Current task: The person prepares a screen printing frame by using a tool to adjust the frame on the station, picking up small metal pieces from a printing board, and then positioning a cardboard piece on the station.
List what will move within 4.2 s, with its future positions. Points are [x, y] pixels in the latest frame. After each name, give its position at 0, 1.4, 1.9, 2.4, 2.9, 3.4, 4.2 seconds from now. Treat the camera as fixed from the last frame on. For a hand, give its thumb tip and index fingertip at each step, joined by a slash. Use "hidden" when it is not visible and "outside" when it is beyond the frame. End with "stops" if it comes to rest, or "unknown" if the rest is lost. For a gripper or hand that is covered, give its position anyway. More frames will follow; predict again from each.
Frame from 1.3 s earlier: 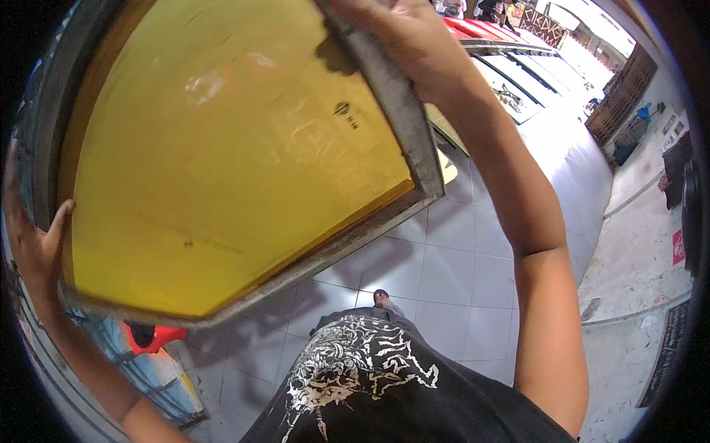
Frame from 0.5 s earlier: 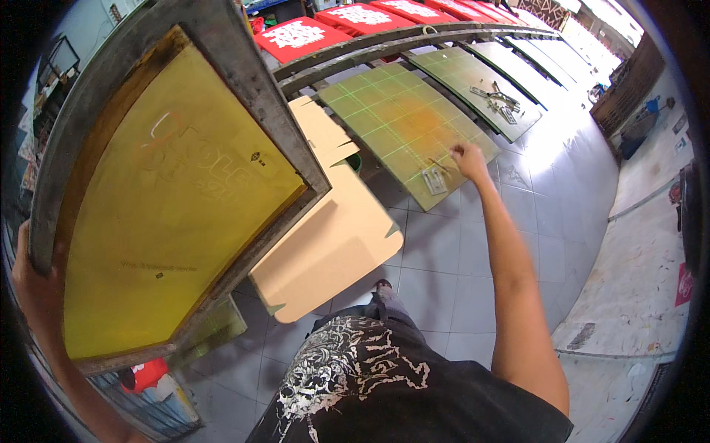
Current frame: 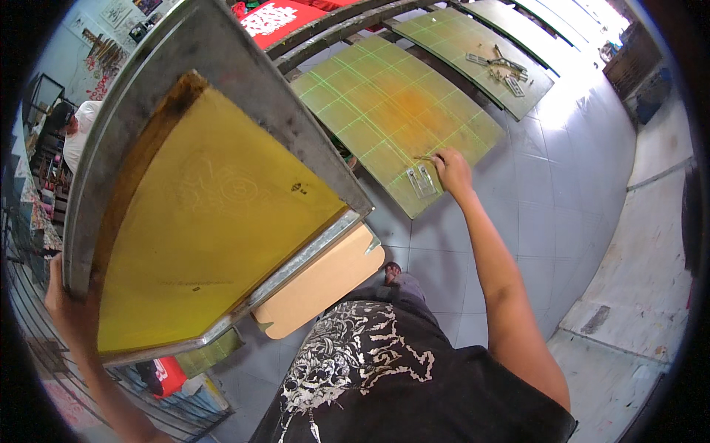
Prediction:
metal screen printing frame with yellow mesh: [200, 221] [216, 252] [213, 250] [210, 264] [213, 276] [218, 277] [221, 267]
thin metal bolt: [427, 158] [382, 209] [383, 208] [385, 219] [390, 232] [391, 230] [396, 229]
left hand: [83, 274]/[61, 249] [90, 285]/[73, 268] [89, 286]/[73, 271] [92, 293]/[74, 276] [91, 309]/[77, 288] [99, 320]/[81, 297] [106, 322]/[84, 301]
right hand: [433, 161]/[435, 157] [390, 207]/[388, 203] [388, 206]/[386, 201] [397, 217]/[392, 214] [403, 229]/[398, 226] [397, 222]/[402, 227] [412, 220]/[412, 225]

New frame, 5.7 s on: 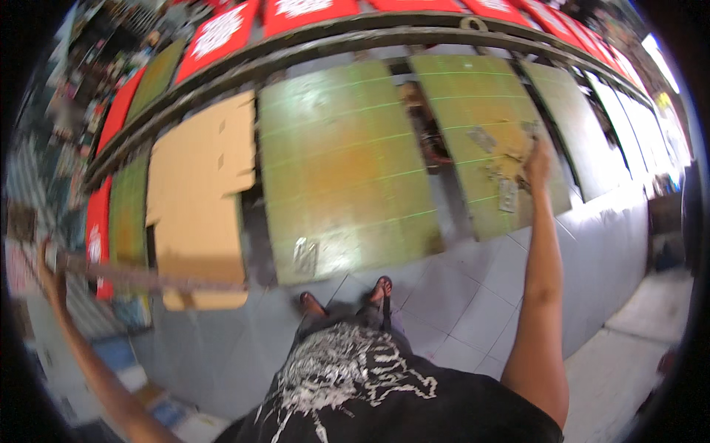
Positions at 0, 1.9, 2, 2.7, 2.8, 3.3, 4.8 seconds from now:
metal screen printing frame with yellow mesh: [144, 277] [110, 245] [108, 243] [223, 180] [230, 174] [250, 170] [191, 200]
thin metal bolt: hidden [257, 290] [254, 294] [271, 340] [269, 338] [222, 323] [202, 301]
Y-shaped socket wrench: [534, 142] [274, 324] [270, 328] [276, 378] [273, 376] [211, 356] [189, 340]
left hand: [59, 253]/[47, 235] [44, 247]/[30, 232] [41, 243]/[26, 227] [173, 112]/[191, 89] [208, 112]/[223, 96] [270, 146]/[274, 135] [163, 269]/[161, 257]
right hand: [533, 147]/[533, 142] [292, 298]/[295, 300] [290, 303]/[293, 304] [305, 358]/[304, 361] [302, 359]/[301, 363] [244, 355]/[242, 359] [219, 332]/[216, 336]

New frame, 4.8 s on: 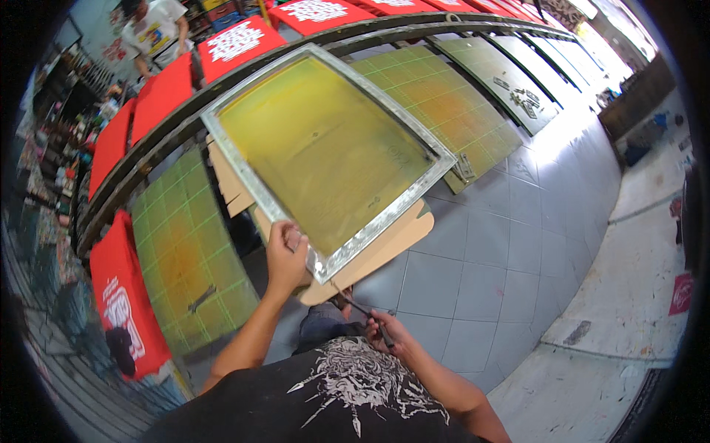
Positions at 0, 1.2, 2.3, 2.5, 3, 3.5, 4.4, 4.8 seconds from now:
metal screen printing frame with yellow mesh: [322, 150] [304, 170] stops
thin metal bolt: [335, 287] [314, 289] [314, 291] [314, 291] [317, 288] [312, 291] [321, 291] [318, 292]
Y-shaped socket wrench: [373, 318] [340, 329] [341, 331] [343, 330] [343, 326] [336, 326] [342, 329] [341, 330]
left hand: [304, 238]/[295, 226] [331, 305]/[338, 312] [331, 305]/[339, 313] [328, 308]/[337, 313] [333, 306]/[339, 314] [328, 299]/[335, 308] [339, 304]/[339, 317] [340, 301]/[339, 315]
right hand: [373, 311]/[371, 318] [353, 333]/[337, 342] [339, 337]/[342, 337] [349, 328]/[345, 334] [357, 320]/[341, 330] [324, 341]/[342, 324] [362, 322]/[337, 330] [339, 342]/[350, 327]

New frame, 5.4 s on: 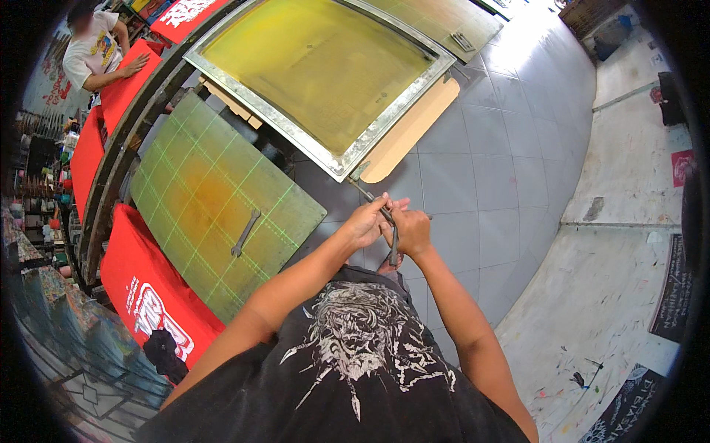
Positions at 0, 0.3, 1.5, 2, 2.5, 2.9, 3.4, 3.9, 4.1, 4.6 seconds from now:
thin metal bolt: [358, 187] [360, 189] [357, 190] [359, 190] [357, 189] [358, 191] [353, 190] [348, 195] [346, 196] [353, 199]
left hand: [385, 193]/[391, 206] [387, 193]/[393, 207] [343, 161]/[332, 156] [346, 164]/[335, 155] [345, 164]/[335, 156] [344, 164]/[334, 157] [344, 164]/[332, 154] [402, 118]/[407, 87] [401, 122]/[412, 94] [406, 122]/[416, 96]
right hand: [381, 224]/[390, 206] [390, 221]/[391, 218] [390, 212]/[393, 229] [383, 219]/[382, 220] [384, 214]/[380, 221] [384, 217]/[384, 218] [381, 213]/[377, 219] [375, 215]/[369, 212] [374, 218]/[370, 214] [375, 236]/[374, 215]

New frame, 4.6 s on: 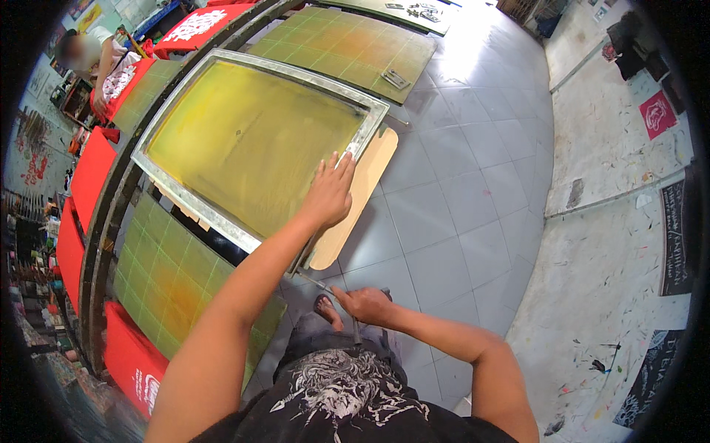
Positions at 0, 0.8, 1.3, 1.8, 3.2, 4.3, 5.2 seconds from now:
left hand: [345, 190]/[350, 159] [345, 183]/[351, 155] [351, 182]/[353, 153] [311, 291]/[308, 290] [314, 266]/[329, 275] [311, 269]/[329, 275] [321, 274]/[328, 272]
right hand: [342, 309]/[336, 290] [336, 294]/[332, 289] [342, 301]/[336, 281] [350, 311]/[336, 282] [376, 252]/[373, 266] [373, 281]/[367, 278] [329, 261]/[331, 258]

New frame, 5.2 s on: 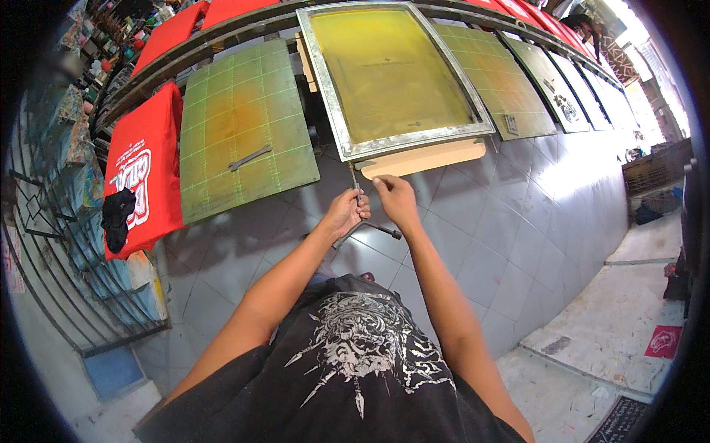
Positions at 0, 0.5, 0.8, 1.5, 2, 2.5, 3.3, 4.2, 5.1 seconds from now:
thin metal bolt: [354, 177] [359, 176] [360, 179] [359, 191] [381, 208] [487, 225] [560, 167] [554, 99] [556, 112]
Y-shaped socket wrench: [363, 223] [361, 228] [345, 242] [317, 227] [351, 213] [461, 227] [524, 132] [544, 138] [541, 145]
left hand: [358, 189]/[364, 193] [369, 209]/[369, 207] [358, 236]/[352, 236] [332, 216]/[331, 217] [378, 192]/[384, 196] [485, 208]/[487, 213] [532, 126]/[533, 131] [528, 111]/[532, 114] [524, 118]/[529, 123]
right hand: [376, 181]/[377, 183] [357, 180]/[355, 187] [359, 184]/[362, 190] [356, 198]/[362, 201] [382, 213]/[378, 220] [491, 229]/[480, 236] [561, 171]/[560, 176] [560, 103]/[558, 100] [556, 112]/[556, 114]

